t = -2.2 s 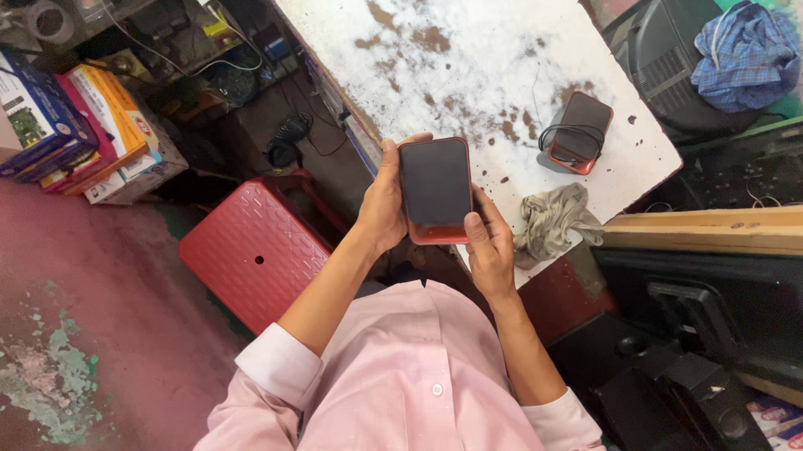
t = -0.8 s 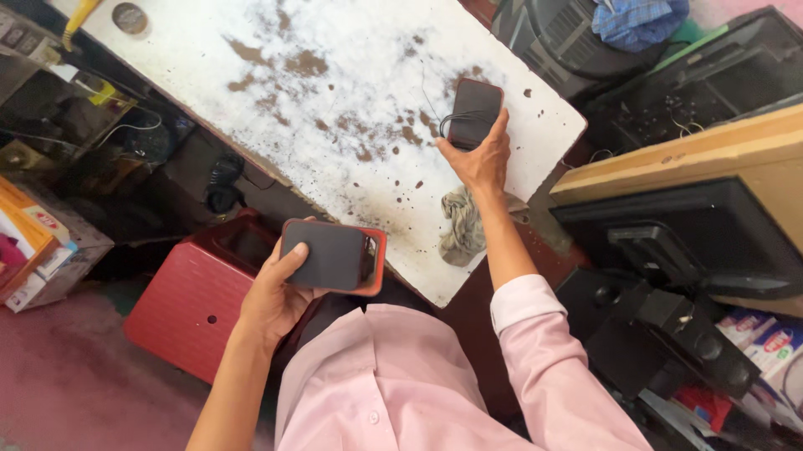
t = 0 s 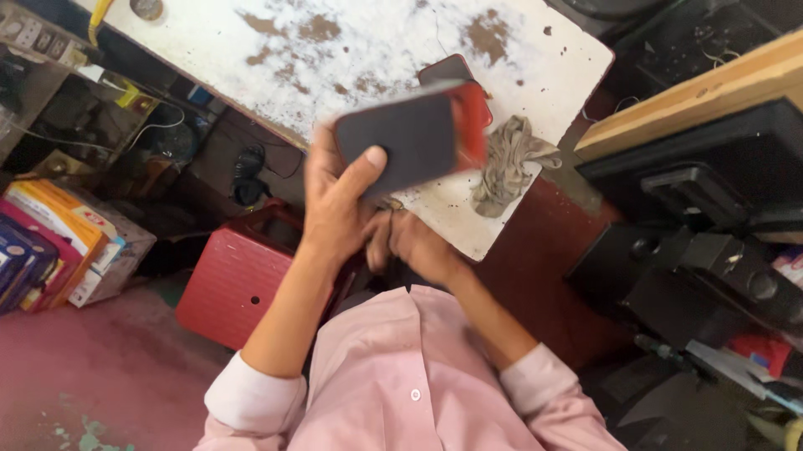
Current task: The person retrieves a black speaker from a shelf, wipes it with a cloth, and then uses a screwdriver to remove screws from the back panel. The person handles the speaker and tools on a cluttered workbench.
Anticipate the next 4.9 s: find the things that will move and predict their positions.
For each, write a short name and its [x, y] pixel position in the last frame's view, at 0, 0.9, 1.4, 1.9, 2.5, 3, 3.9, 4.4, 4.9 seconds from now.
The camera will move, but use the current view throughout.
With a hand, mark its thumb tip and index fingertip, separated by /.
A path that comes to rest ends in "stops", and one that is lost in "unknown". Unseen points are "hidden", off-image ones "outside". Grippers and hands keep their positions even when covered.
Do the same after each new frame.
small black and red speaker: [408, 140] [396, 208] [439, 209] [463, 92] [498, 113] [609, 268] [776, 349] [776, 342] [779, 317]
small black and red speaker: [452, 75] [452, 75] [452, 75] [452, 75] [475, 171] [656, 312] outside outside outside
left hand: [373, 151]/[362, 112] [341, 172]/[360, 156] [422, 172]/[433, 158] [412, 68]/[380, 58] [451, 113]/[468, 107] [576, 235]/[575, 257] [749, 330]/[717, 333] [781, 337]/[746, 327] [780, 315]/[746, 305]
right hand: [385, 235]/[374, 224] [416, 221]/[415, 214] [473, 157]/[456, 149] [491, 66]/[495, 45] [490, 138]/[497, 113] [597, 294]/[631, 286] [763, 390]/[799, 387] [782, 384]/[793, 364] outside/[802, 346]

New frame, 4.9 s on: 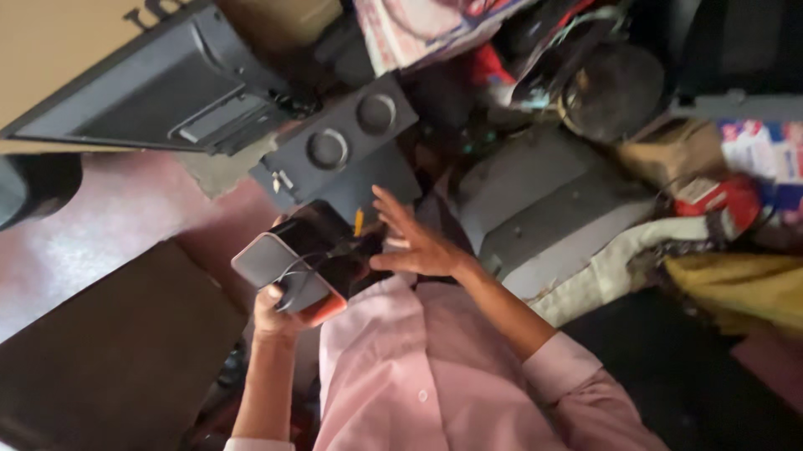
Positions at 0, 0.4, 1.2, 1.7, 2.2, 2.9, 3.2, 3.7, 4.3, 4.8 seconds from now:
small black and red speaker: [287, 278] [327, 227] [367, 159] [369, 152] [394, 47] outside outside stops
small black and red speaker: [329, 241] [360, 176] [403, 110] [405, 104] hidden hidden hidden hidden hidden hidden
left hand: [277, 289]/[300, 249] [317, 232]/[318, 195] [356, 156]/[366, 149] [354, 149]/[365, 142] [392, 31]/[348, 14] outside outside outside outside outside
right hand: [377, 262]/[382, 190] [456, 50]/outside outside outside outside outside outside [493, 65]/[486, 83] outside outside

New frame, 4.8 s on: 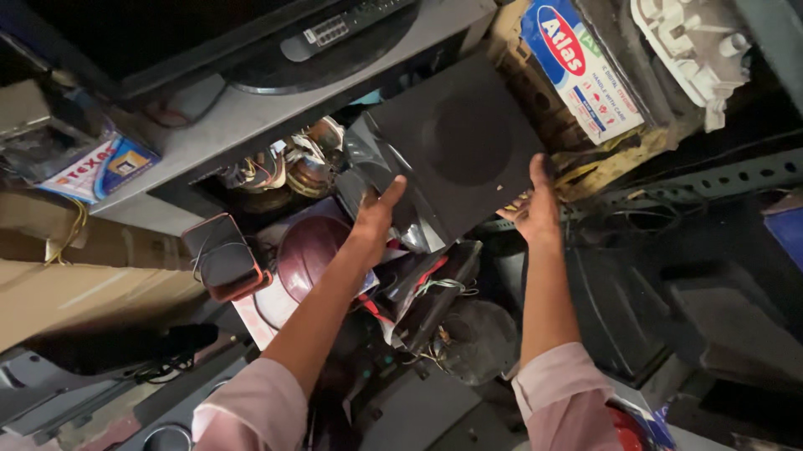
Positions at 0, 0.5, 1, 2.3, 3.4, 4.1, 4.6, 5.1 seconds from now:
large black box speaker: [445, 150] [455, 212] outside outside outside outside outside outside
left hand: [401, 181]/[396, 179] [407, 270]/[384, 232] outside unknown
right hand: [542, 154]/[514, 164] [555, 267]/[569, 262] outside outside outside outside outside unknown

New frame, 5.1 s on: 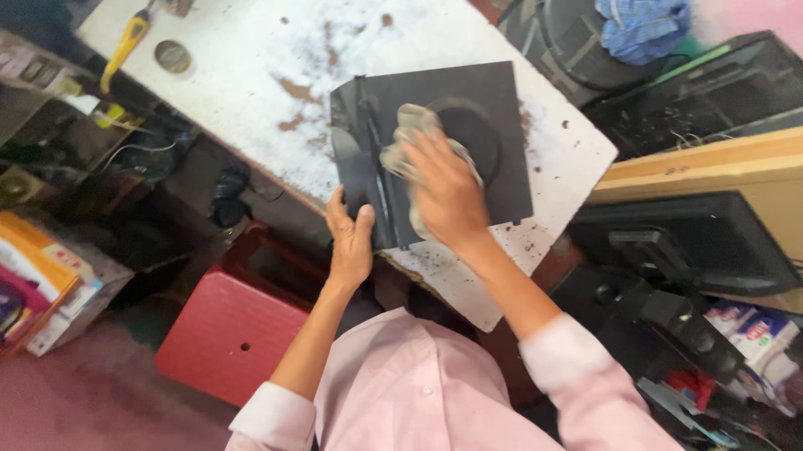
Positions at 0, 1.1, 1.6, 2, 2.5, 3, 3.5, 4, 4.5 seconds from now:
grey cloth rag: [424, 153] [518, 164] [544, 265] [496, 250] stops
large black box speaker: [433, 153] [429, 158] [437, 148] [438, 149] [438, 149] [438, 149] [441, 153] [449, 159] [447, 164]
strip of black tape: [375, 157] [375, 157] [375, 157] [375, 157] [380, 200] [389, 200] [376, 145] [388, 161] [388, 205]
left hand: [365, 210]/[341, 187] [361, 216]/[335, 192] [341, 175]/[325, 146] unknown
right hand: [424, 183]/[417, 146] [531, 194]/[524, 174] [552, 270]/[548, 254] [514, 263]/[529, 247] [451, 292]/[450, 283] [395, 197]/[388, 179] [386, 147]/[389, 139] [395, 176]/[395, 172] [401, 235]/[402, 235]

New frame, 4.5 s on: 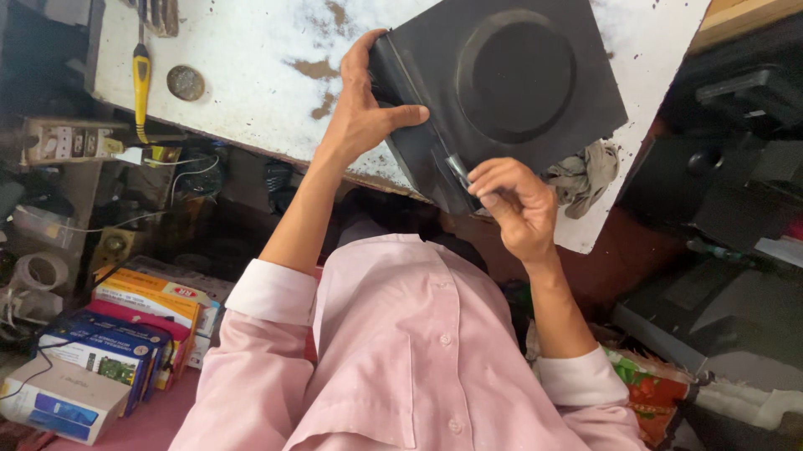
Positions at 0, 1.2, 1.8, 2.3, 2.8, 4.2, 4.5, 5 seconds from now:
large black box speaker: [499, 90] [490, 104] [486, 91] [516, 60] [487, 29] [490, 44] [507, 41] [507, 41]
strip of black tape: [462, 173] [486, 253] hidden hidden hidden [711, 238] [672, 204] [586, 240]
left hand: [423, 117]/[378, 30] [408, 114]/[363, 27] [426, 195]/[452, 170] [448, 189]/[423, 93] [411, 134]/[354, 55] [417, 126]/[385, 48] [462, 200]/[458, 167] [559, 253]/[568, 229]
right hand: [479, 194]/[481, 194] [533, 268]/[528, 272] [611, 145]/[605, 127] [647, 5]/outside outside [736, 260]/[735, 263] [727, 242]/[720, 229] [643, 246]/[643, 235]

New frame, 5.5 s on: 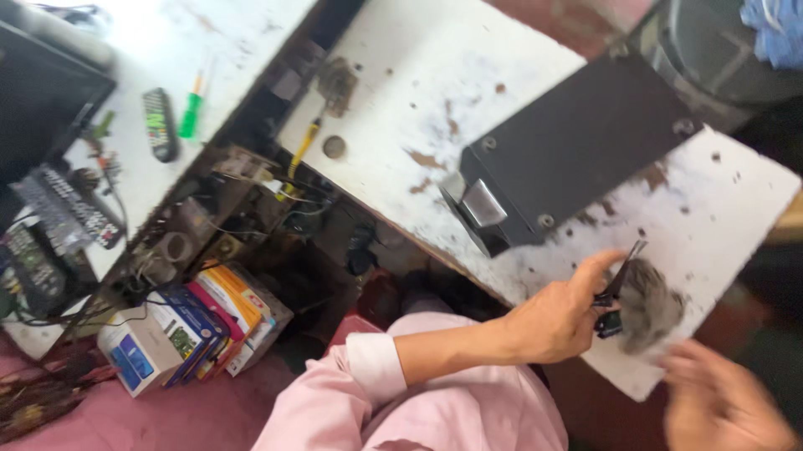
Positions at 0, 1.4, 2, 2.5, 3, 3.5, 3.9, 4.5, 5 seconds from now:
large black box speaker: [571, 150] [571, 150] [571, 150] [571, 150] [571, 150] [541, 136] [509, 151] [491, 163] [533, 172]
left hand: [602, 318]/[621, 273] [734, 345]/[760, 279] [782, 341]/[794, 257] [691, 295]/[704, 196] [436, 224]/[454, 247] [438, 195]/[505, 222] [452, 178]/[478, 181] [459, 183]/[439, 136] [502, 199]/[483, 116]
right hand: [684, 355]/[683, 337] [756, 343]/[737, 275] [777, 393]/[742, 274] [721, 305]/[659, 256] unknown

